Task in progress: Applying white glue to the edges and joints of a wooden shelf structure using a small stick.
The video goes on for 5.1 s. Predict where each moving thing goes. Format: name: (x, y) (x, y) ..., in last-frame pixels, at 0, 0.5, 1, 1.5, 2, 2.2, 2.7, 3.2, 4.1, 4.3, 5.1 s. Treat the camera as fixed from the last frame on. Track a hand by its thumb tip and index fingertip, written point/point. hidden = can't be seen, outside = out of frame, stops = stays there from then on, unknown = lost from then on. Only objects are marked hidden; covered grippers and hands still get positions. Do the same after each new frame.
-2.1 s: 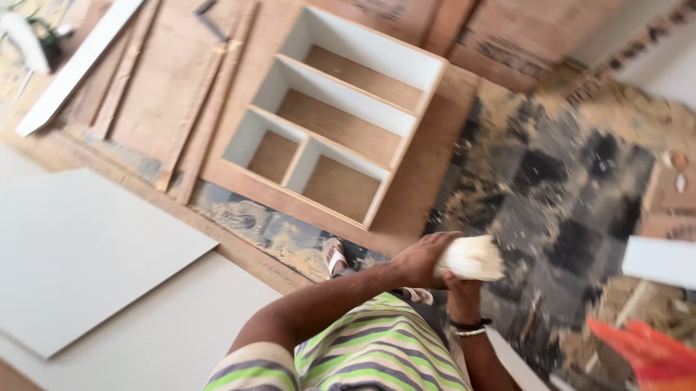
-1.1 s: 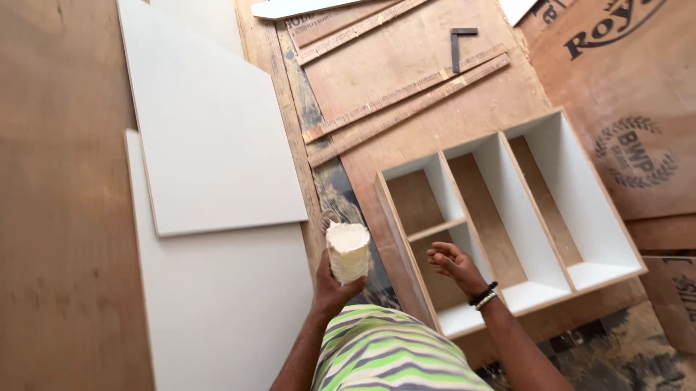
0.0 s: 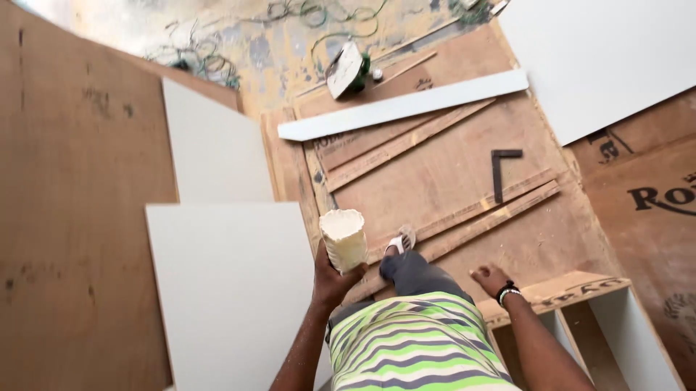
white plastic glue cup: (344, 239) (370, 88) outside outside outside outside outside outside outside outside outside
left hand: (363, 261)/(341, 230) (389, 109)/(369, 89) outside outside outside outside outside outside outside outside outside
right hand: (469, 272)/(479, 268) (485, 163)/(490, 162) (514, 91)/(516, 102) outside outside outside outside outside outside outside outside

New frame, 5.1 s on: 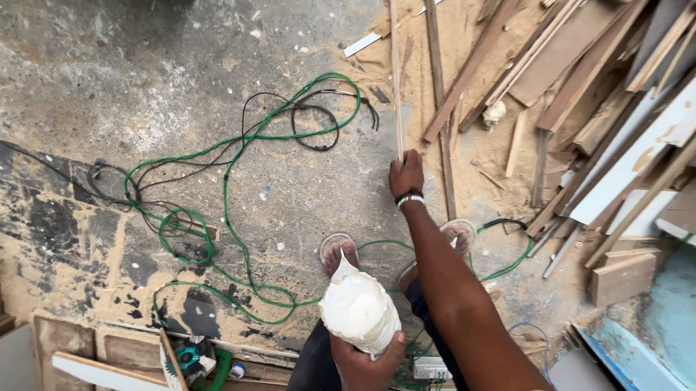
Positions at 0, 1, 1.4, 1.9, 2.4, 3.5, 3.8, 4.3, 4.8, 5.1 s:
white plastic glue cup: (359, 313) hidden hidden outside outside outside outside outside outside outside
thin wooden stick: (396, 81) hidden outside outside hidden outside outside outside outside outside
right hand: (398, 160)/(405, 158) outside unknown

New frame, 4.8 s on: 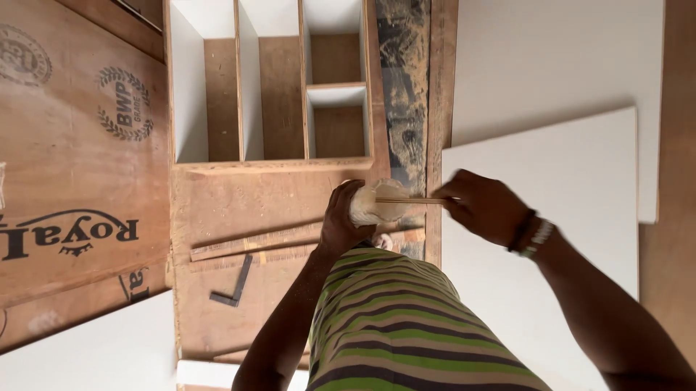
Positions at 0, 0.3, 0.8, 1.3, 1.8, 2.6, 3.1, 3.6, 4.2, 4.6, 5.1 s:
white plastic glue cup: (377, 203) (390, 130) (386, 64) (381, 39) (413, 51) (395, 93) (397, 94) (397, 97) (387, 111) (373, 139) (371, 158)
thin wooden stick: (413, 201) (433, 142) (422, 90) (421, 6) outside (391, 25) (392, 43) (392, 65) (395, 87) (395, 102) (401, 130)
left hand: (380, 226)/(362, 184) (394, 151)/(374, 108) (391, 87)/(367, 47) (399, 50)/(358, 36) (424, 54)/(394, 48) (409, 91)/(381, 93) (411, 91)/(383, 94) (411, 94)/(383, 96) (401, 110)/(373, 110) (385, 140)/(359, 137) (384, 158)/(357, 157)
right hand: (445, 206)/(438, 198) (473, 152)/(461, 146) (450, 87)/(435, 97) outside/(431, 18) (407, 2)/(405, 8) (403, 27)/(401, 26) (404, 40)/(401, 37) (404, 61)/(403, 59) (407, 86)/(406, 83) (407, 102)/(406, 100) (412, 128)/(411, 130)

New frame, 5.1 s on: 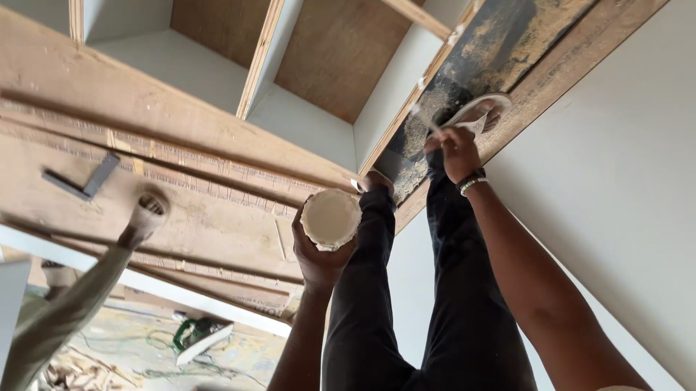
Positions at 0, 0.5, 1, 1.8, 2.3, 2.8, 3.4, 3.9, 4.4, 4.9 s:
white plastic glue cup: (331, 219) (322, 239) (367, 207) (452, 77) (373, 36) outside outside outside outside outside
thin wooden stick: (428, 122) (415, 152) outside outside (407, 29) outside outside outside outside outside
left hand: (353, 231)/(308, 201) (347, 248)/(306, 224) (396, 218)/(349, 196) (467, 100)/(415, 42) (372, 65)/outside (314, 18)/outside outside outside outside outside
right hand: (446, 135)/(441, 134) (432, 161)/(433, 157) outside outside (415, 33)/(421, 21) outside outside outside outside outside

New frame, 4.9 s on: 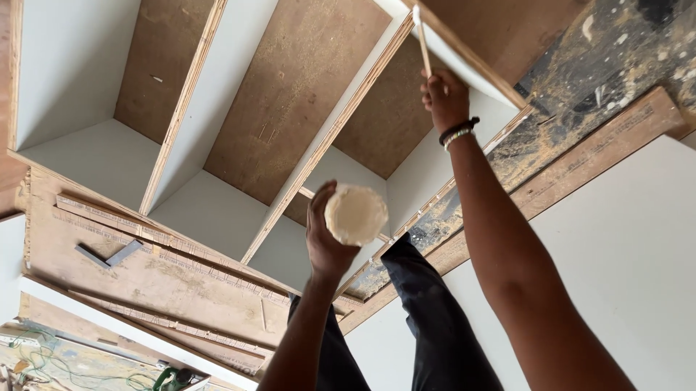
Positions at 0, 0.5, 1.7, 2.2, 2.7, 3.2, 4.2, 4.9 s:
white plastic glue cup: (356, 215) (327, 246) (276, 292) (260, 304) (234, 315) (226, 319) (275, 263) (313, 256)
thin wooden stick: (423, 46) (403, 75) (342, 168) (338, 189) (326, 207) (309, 239) (285, 270) (411, 97)
left hand: (372, 224)/(333, 189) (348, 253)/(305, 223) (297, 298)/(253, 276) (280, 307)/(238, 289) (254, 313)/(212, 300) (245, 318)/(205, 306) (279, 268)/(245, 246) (332, 263)/(291, 238)
right hand: (430, 76)/(422, 74) (419, 99)/(418, 91) (360, 179)/(362, 173) (347, 208)/(345, 205) (333, 222)/(331, 218) (318, 252)/(323, 249) (296, 276)/(298, 268) (425, 124)/(426, 118)

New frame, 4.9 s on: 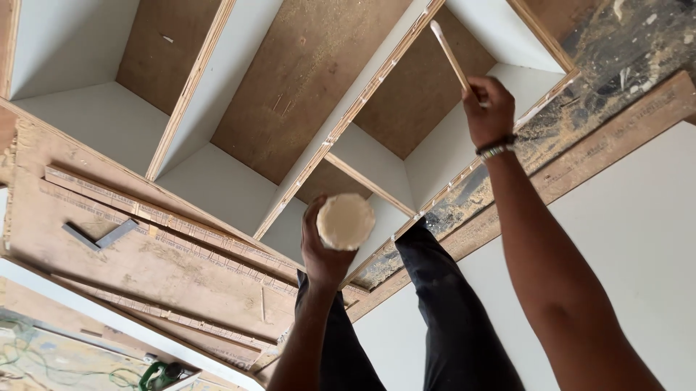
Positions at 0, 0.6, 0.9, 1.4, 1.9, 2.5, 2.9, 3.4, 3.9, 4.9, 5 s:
white plastic glue cup: (346, 222) (354, 235) (311, 269) (221, 317) (233, 317) (253, 295) (302, 332) (249, 322) (209, 295) (197, 277) (202, 280)
thin wooden stick: (451, 58) (398, 102) (335, 193) (290, 237) (302, 246) (299, 307) (290, 323) (279, 344) (228, 314) (293, 260) (297, 263)
left hand: (365, 230)/(323, 200) (370, 245)/(330, 216) (327, 276)/(287, 249) (240, 324)/(202, 304) (249, 327)/(214, 302) (256, 304)/(236, 281) (287, 333)/(292, 313) (249, 333)/(242, 299) (200, 305)/(210, 277) (197, 287)/(196, 257) (200, 289)/(201, 260)
right hand: (465, 88)/(466, 81) (422, 125)/(416, 115) (359, 202)/(357, 195) (311, 241)/(310, 235) (324, 243)/(327, 245) (330, 316)/(328, 303) (315, 341)/(319, 340) (293, 362)/(292, 351) (239, 328)/(228, 324) (288, 279)/(287, 276) (293, 283)/(292, 280)

